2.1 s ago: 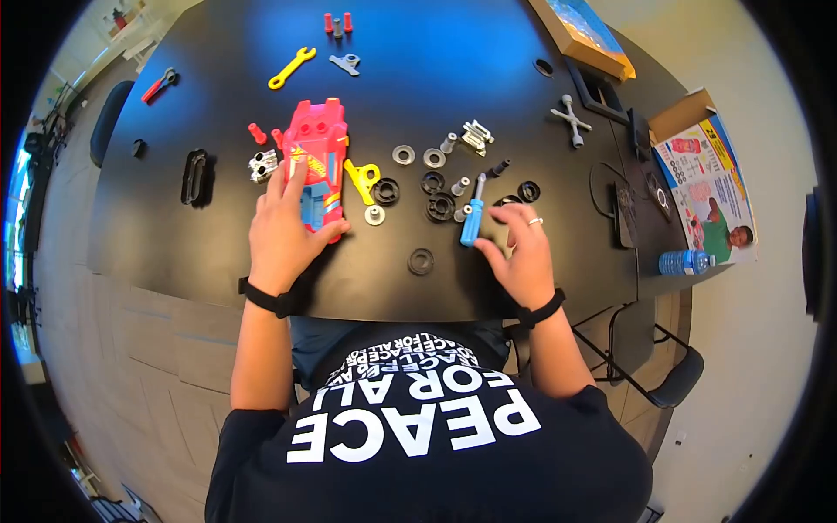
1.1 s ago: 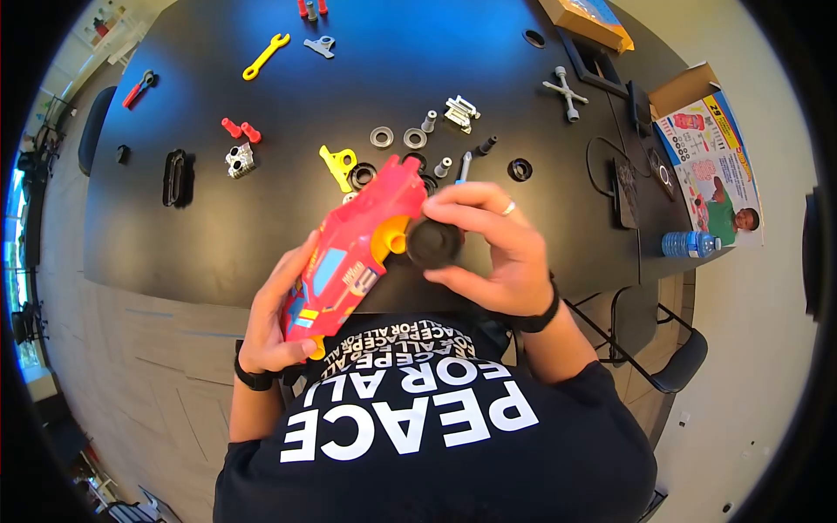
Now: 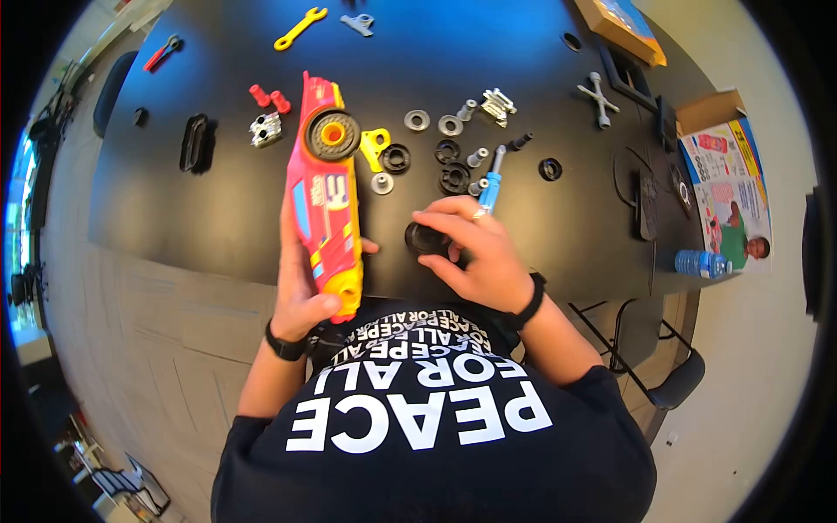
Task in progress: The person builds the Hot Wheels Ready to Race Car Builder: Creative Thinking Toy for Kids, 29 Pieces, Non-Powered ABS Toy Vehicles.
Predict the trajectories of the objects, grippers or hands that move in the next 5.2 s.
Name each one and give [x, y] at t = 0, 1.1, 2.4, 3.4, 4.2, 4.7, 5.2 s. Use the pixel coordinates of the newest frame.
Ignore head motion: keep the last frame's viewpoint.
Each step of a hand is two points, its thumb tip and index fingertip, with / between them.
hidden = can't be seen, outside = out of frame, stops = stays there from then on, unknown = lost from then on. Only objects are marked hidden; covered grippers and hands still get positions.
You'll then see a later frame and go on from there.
red toy car body: [323, 199] [312, 206] [341, 202] [368, 216] [364, 213] [361, 216] [373, 218]
small black wheel: [425, 238] [342, 313] stops
black spoked wheel rim: [447, 152] hidden [353, 291] [397, 184] [392, 182] [400, 177] [400, 177]
left hand: [337, 293]/[304, 178] [297, 300]/[301, 191] [338, 297]/[313, 168] [342, 317]/[333, 181] [333, 314]/[334, 179] stops
right hand: [425, 264]/[418, 215] [430, 158]/[447, 143] [371, 276]/[353, 270] [406, 205]/[403, 169] [401, 208]/[409, 150] [403, 216]/[409, 149] [516, 164]/[510, 134]

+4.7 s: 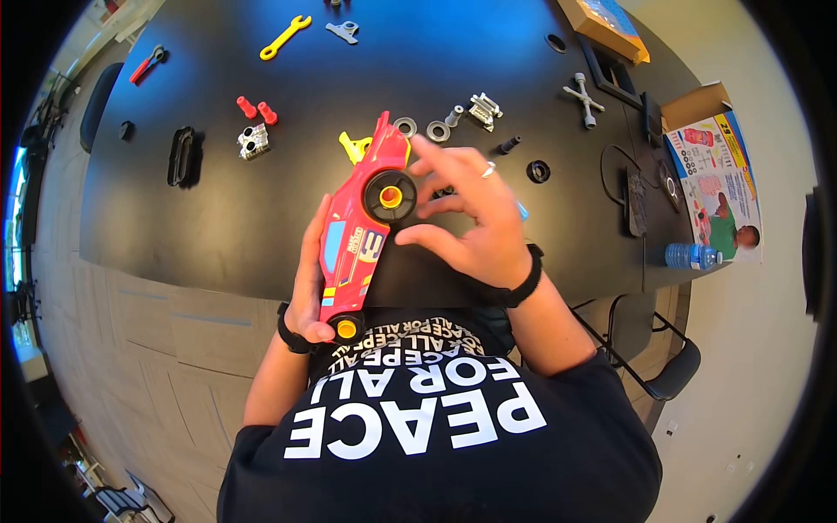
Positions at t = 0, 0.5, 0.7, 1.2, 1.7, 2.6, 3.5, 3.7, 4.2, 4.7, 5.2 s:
red toy car body: [358, 225] [370, 227] [368, 228] [375, 230] [341, 222] [356, 213] [361, 215] [358, 213] [359, 214] [362, 215] [343, 212]
black screw: [509, 145] [514, 139] [517, 139] [416, 210] [367, 190] [367, 190] [413, 189] stops
blue-handled screwdriver: [521, 209] [521, 209] [521, 209] [513, 186] [510, 177] [486, 200] [489, 212] [485, 215] [482, 214] [481, 220] [476, 220]
left hand: [332, 330]/[326, 189] [336, 329]/[331, 192] [339, 331]/[328, 192] [359, 344]/[335, 199] [337, 337]/[301, 196] [377, 320]/[308, 197] [393, 320]/[317, 200] stops
right hand: [401, 224]/[406, 157] [508, 166]/[501, 137] [511, 143]/[501, 123] [419, 209]/[430, 193] [514, 196]/[526, 179] [532, 222]/[509, 199] [493, 224]/[506, 171] [484, 233]/[508, 170] [483, 229]/[506, 162] [475, 236]/[504, 162] [475, 237]/[491, 176]

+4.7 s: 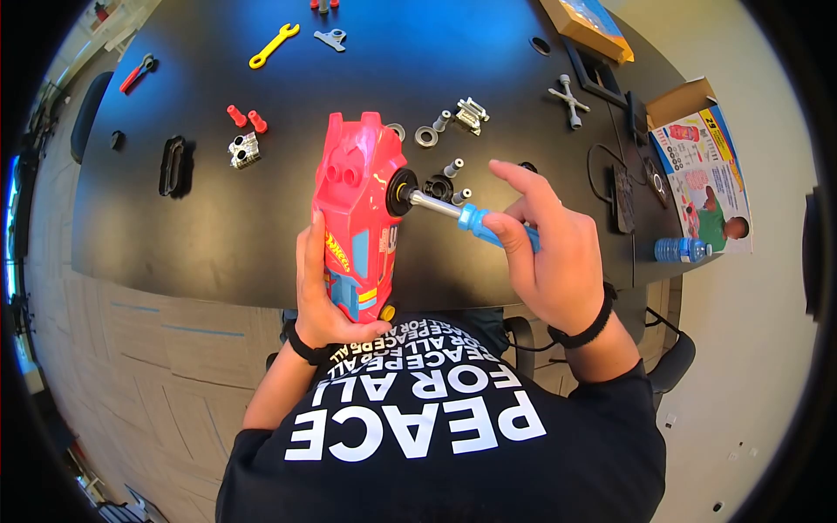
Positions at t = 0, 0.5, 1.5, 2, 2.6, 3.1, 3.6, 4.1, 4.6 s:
red toy car body: [357, 220] [337, 218] [298, 215] [291, 212] [290, 210] [290, 212] [293, 210] [298, 212] [300, 208]
black screw: [405, 194] [404, 192] [286, 156] stops
blue-handled screwdriver: [476, 220] [470, 220] [535, 198] [442, 210] [375, 134] [426, 247] [396, 268] [383, 283] [380, 287]
gray ring wheel rim: [396, 132] [396, 132] [396, 132] [396, 132] [377, 207] [362, 274] [344, 294] [341, 294] [338, 289]
right hand: [470, 236]/[496, 163] [470, 237]/[483, 177] [519, 191]/[529, 179] [439, 204]/[427, 168] [393, 141]/[393, 137] [366, 271]/[359, 249] [349, 288]/[344, 269] [343, 295]/[337, 270] [347, 302]/[331, 274]

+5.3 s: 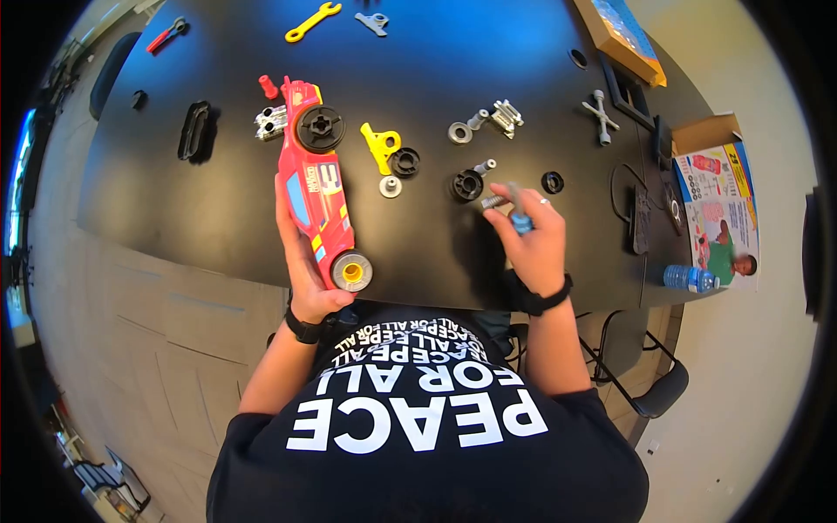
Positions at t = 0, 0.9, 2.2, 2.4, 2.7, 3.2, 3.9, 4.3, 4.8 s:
red toy car body: [315, 187] [311, 188] [331, 188] [331, 188] [331, 188] [331, 188] [342, 192] [351, 205] [421, 249]
blue-handled screwdriver: [519, 216] [462, 255] [466, 278] [464, 278] [465, 281] [460, 284] [463, 290] [489, 251] [549, 269]
gray screw: [493, 201] [381, 270] [407, 270] [407, 269] [407, 271] [406, 270] [413, 275] [351, 330] hidden
left hand: [350, 292]/[283, 178] [383, 285]/[265, 185] [405, 282]/[284, 196] [405, 282]/[284, 196] [406, 284]/[285, 197] [407, 282]/[287, 195] [407, 283]/[292, 200] [348, 339]/[355, 213] [372, 298]/[369, 196]
right hand: [490, 210]/[495, 183] [459, 272]/[456, 226] [455, 289]/[481, 219] [457, 289]/[482, 217] [456, 294]/[478, 222] [450, 294]/[464, 232] [452, 302]/[458, 279] [463, 240]/[466, 228] [504, 269]/[523, 224]

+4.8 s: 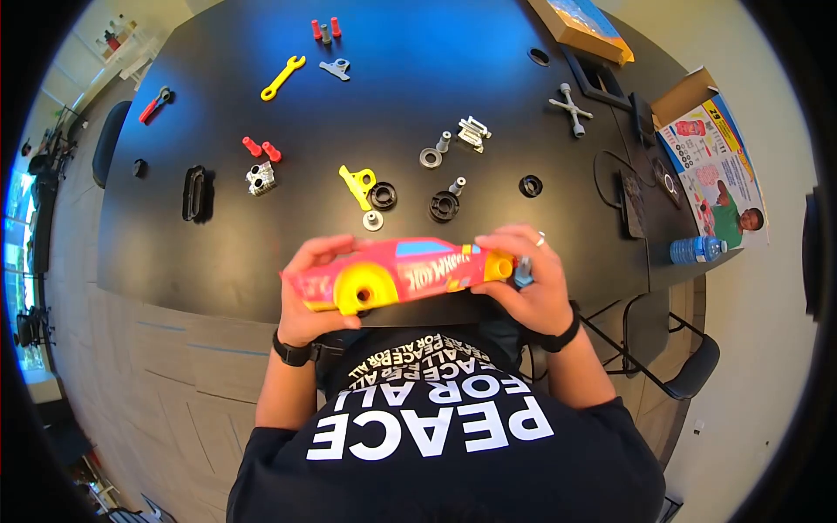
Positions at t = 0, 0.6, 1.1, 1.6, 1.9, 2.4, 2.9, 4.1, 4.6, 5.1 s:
red toy car body: [395, 272] [312, 222] [306, 216] [306, 218] [291, 217] [293, 215] [297, 212] [326, 216] [333, 219] [335, 222]
blue-handled screwdriver: [522, 271] [452, 238] [441, 273] [375, 298] [429, 241] [433, 199] [422, 224] [422, 259] [377, 264] [383, 267]
large black wheel: [443, 205] [442, 204] [390, 276] [314, 277] stops
gray ring wheel rim: [430, 157] [430, 157] [430, 157] [430, 157] [430, 157] [430, 157] hidden [369, 276] [339, 277] [335, 281]
left hand: [357, 321]/[345, 232] [328, 305]/[286, 259] [340, 275]/[285, 254] [338, 273]/[287, 255] [325, 269]/[278, 254] [322, 265]/[277, 249] [326, 266]/[279, 248] [353, 271]/[303, 246] [367, 293]/[306, 258] [360, 289]/[308, 258]
right hand: [480, 278]/[486, 232] [452, 246]/[437, 203] [398, 302]/[385, 256] [355, 298]/[330, 278] [409, 245]/[407, 225] [422, 200]/[415, 175] [420, 236]/[419, 203] [381, 264]/[369, 249] [349, 265]/[335, 255] [347, 270]/[348, 254]

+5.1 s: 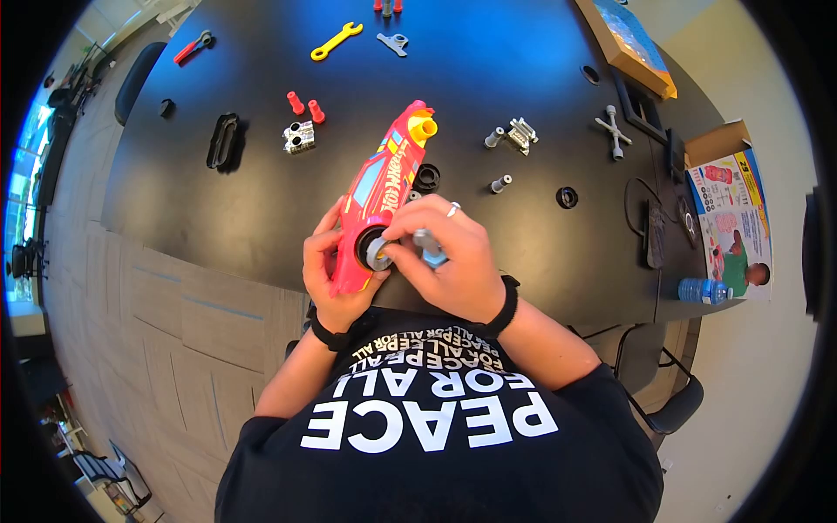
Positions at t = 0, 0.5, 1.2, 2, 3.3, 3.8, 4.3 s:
red toy car body: [381, 194] [380, 195] [390, 201] [391, 202] [352, 187] [366, 189] [376, 197]
blue-handled screwdriver: [430, 248] [537, 221] [525, 232] [416, 269] [506, 214] [518, 203] [454, 244]
gray ring wheel rim: [379, 254] [498, 231] stops
black spoked wheel rim: [566, 197] [566, 197] [472, 236] [384, 249] [362, 241] stops
gray screw: [500, 183] [500, 183] [500, 183] [500, 183] [500, 183] [496, 194] [403, 254]
left hand: [394, 267]/[344, 226] [390, 265]/[341, 226] [399, 271]/[350, 225] [398, 263]/[354, 224] [371, 260]/[319, 226] [388, 260]/[333, 224] [393, 255]/[348, 233]
right hand: [391, 245]/[396, 228] [517, 220]/[527, 215] [480, 234]/[472, 217] [404, 268]/[380, 238] [480, 205]/[487, 189] [490, 203]/[492, 173] [416, 250]/[427, 224]

